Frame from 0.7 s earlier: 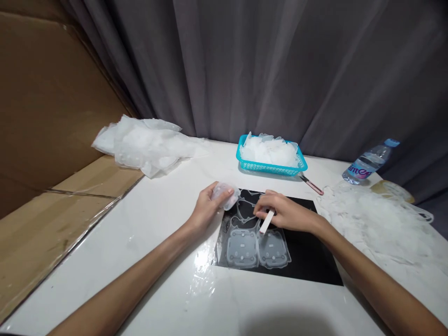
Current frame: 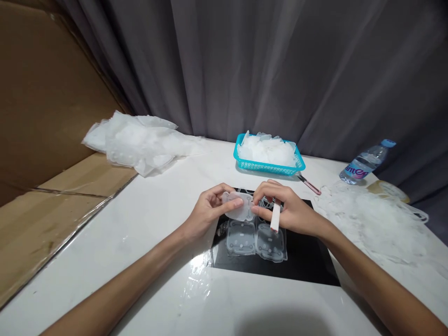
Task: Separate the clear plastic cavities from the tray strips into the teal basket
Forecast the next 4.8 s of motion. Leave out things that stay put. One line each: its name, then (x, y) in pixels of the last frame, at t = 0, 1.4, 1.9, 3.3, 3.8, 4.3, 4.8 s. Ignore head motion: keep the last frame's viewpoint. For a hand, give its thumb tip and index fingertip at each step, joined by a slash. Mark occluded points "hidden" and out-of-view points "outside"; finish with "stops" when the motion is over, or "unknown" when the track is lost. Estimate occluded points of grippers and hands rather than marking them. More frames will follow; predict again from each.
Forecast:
white craft knife: (276, 216) hidden hidden (252, 151) (308, 214) (304, 248) (305, 270)
clear plastic tray strip frame: (253, 223) (253, 223) (253, 223) (258, 211) stops
clear plastic cavity: (239, 206) (255, 207) (262, 200) (264, 137) hidden hidden hidden
left hand: (243, 201)/(236, 201) (247, 206)/(249, 206) (252, 214)/(254, 211) (265, 255)/(263, 225) (255, 248)/(255, 220) (262, 248)/(271, 234) (262, 247)/(271, 236)
right hand: (253, 210)/(257, 211) (267, 199)/(270, 203) (271, 190)/(273, 195) (256, 140)/(254, 145) (301, 199)/(281, 215) (276, 253)/(275, 251) (275, 258)/(271, 259)

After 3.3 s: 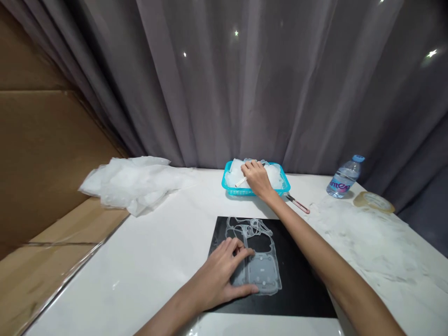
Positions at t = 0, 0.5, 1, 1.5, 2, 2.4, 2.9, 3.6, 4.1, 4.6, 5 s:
white craft knife: (242, 180) (294, 242) (296, 281) (299, 306) (304, 302) (300, 328) (291, 311) (291, 314) (300, 217) (303, 240) (284, 255)
clear plastic tray strip frame: (250, 243) (247, 244) (249, 244) (248, 244) (249, 242) (249, 242) (250, 242) (247, 244) (264, 254) (263, 255) (259, 267)
clear plastic cavity: (264, 273) (264, 273) (259, 268) (258, 271) (260, 269) (261, 268) (259, 267) (255, 262) (263, 239) (244, 254) (239, 258)
clear plastic cavity: (239, 273) (239, 273) (239, 273) (239, 273) (239, 273) (239, 273) (239, 273) (239, 273) (255, 260) (258, 268) (258, 268)
left hand: (259, 292)/(256, 257) (248, 285)/(248, 252) (255, 285)/(263, 267) (255, 284)/(264, 269) (252, 285)/(255, 285) (253, 285)/(258, 281) (254, 280)/(255, 271) (257, 277)/(254, 289) (253, 274)/(236, 281) (253, 252)/(244, 256) (250, 249)/(248, 255)
right hand: (244, 170)/(243, 174) (285, 228)/(271, 245) (268, 289)/(268, 287) (268, 295)/(264, 296) (275, 295)/(272, 301) (273, 295)/(267, 300) (266, 290)/(256, 279) (268, 277)/(258, 276) (274, 224)/(276, 231) (272, 226)/(259, 229) (254, 252)/(259, 257)

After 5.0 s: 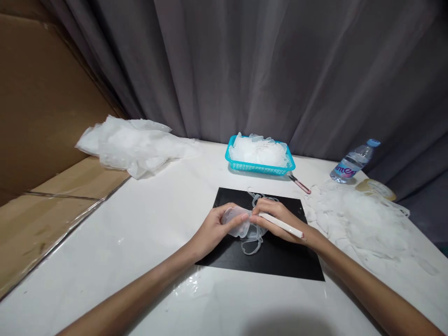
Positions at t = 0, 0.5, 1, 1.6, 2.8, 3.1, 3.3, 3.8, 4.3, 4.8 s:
white craft knife: (280, 224) (283, 249) (285, 234) (289, 222) (293, 245) (298, 244) (303, 251) (305, 237) (289, 249) (283, 250)
clear plastic tray strip frame: (255, 232) (257, 220) (253, 232) (253, 232) (257, 222) (259, 222) (260, 224) (269, 230) (266, 227) (266, 220)
clear plastic cavity: (237, 221) (212, 198) (240, 214) (242, 215) (236, 140) hidden hidden hidden hidden hidden
clear plastic cavity: (253, 232) (247, 226) (253, 225) (253, 225) (253, 225) (253, 225) (258, 219) (267, 220) (256, 229) (254, 232)
left hand: (247, 216)/(244, 222) (224, 186)/(223, 194) (241, 202)/(242, 206) (238, 202)/(234, 208) (239, 139)/(239, 138) (243, 153)/(244, 154) (242, 167)/(244, 166) (258, 242)/(262, 216) (245, 252)/(258, 223) (249, 252)/(265, 232)
right hand: (251, 219)/(255, 224) (252, 227)/(258, 237) (254, 217)/(254, 222) (257, 208)/(258, 222) (269, 233)/(270, 234) (271, 231)/(275, 235) (269, 231)/(279, 239) (277, 227)/(271, 219) (264, 249)/(263, 245) (259, 255)/(258, 250)

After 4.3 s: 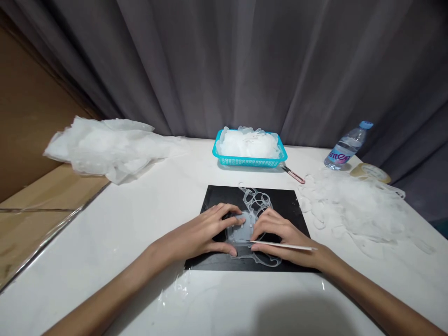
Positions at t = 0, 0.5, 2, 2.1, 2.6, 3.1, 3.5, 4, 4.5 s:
white craft knife: (281, 245) (276, 248) (281, 270) (276, 271) (274, 261) (273, 266) (319, 190) (281, 203) (266, 229)
clear plastic tray strip frame: (257, 224) (256, 217) (255, 221) (255, 222) (254, 219) (255, 217) (256, 220) (249, 227) (242, 231)
clear plastic cavity: (241, 230) (237, 235) (237, 236) (236, 236) (234, 220) (235, 221) (226, 230) (229, 219) (209, 218)
left hand: (235, 254)/(248, 221) (239, 253)/(256, 230) (240, 248)/(253, 221) (240, 248)/(254, 221) (238, 239)/(226, 251) (244, 233)/(242, 243) (236, 230)/(227, 240) (244, 230)/(238, 208) (234, 215)/(218, 216)
right hand: (255, 249)/(254, 245) (250, 256)/(249, 250) (251, 250)/(255, 252) (248, 250)/(251, 251) (250, 239)/(243, 231) (248, 240)/(245, 234) (291, 176)/(288, 179) (248, 210)/(244, 210) (235, 221)/(239, 222)

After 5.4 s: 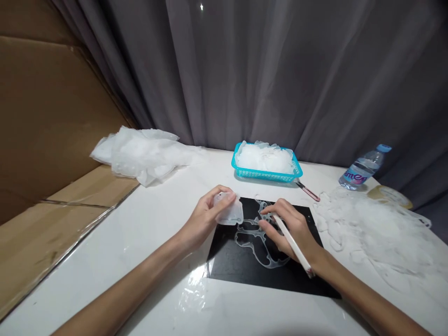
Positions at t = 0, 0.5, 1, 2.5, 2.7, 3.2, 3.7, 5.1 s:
white craft knife: (291, 243) (292, 260) (287, 259) (288, 228) (285, 233) (324, 227) (389, 216) hidden
clear plastic tray strip frame: (260, 235) (260, 235) (260, 235) (268, 237) (267, 237) (291, 238) (325, 239) hidden
clear plastic cavity: (228, 209) (248, 226) (250, 226) stops
left hand: (237, 195)/(234, 200) (250, 225)/(242, 218) (251, 231)/(241, 219) (247, 224)/(245, 224) (244, 221)/(244, 221) (245, 221)/(243, 222) (249, 221)/(246, 221) (250, 227)/(249, 224)
right hand: (262, 222)/(264, 220) (264, 226)/(260, 230) (266, 229)/(261, 228) (268, 215)/(269, 210) (264, 226)/(269, 216) unknown

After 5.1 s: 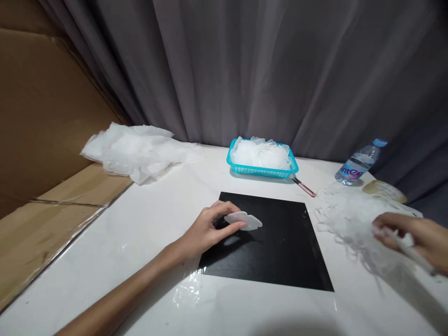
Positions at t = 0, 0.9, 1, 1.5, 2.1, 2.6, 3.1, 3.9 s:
white craft knife: hidden hidden (382, 216) (293, 265) (294, 258) (290, 241) (279, 220) (278, 221)
clear plastic cavity: (244, 220) (247, 225) (248, 226) (249, 229) (253, 225) (250, 220) (234, 139) hidden
left hand: (243, 224)/(242, 221) (247, 227)/(248, 225) (247, 229)/(248, 227) (248, 232)/(248, 230) (243, 223)/(250, 220) (245, 222)/(239, 224) (235, 145)/(235, 140) (168, 148)/(160, 144)

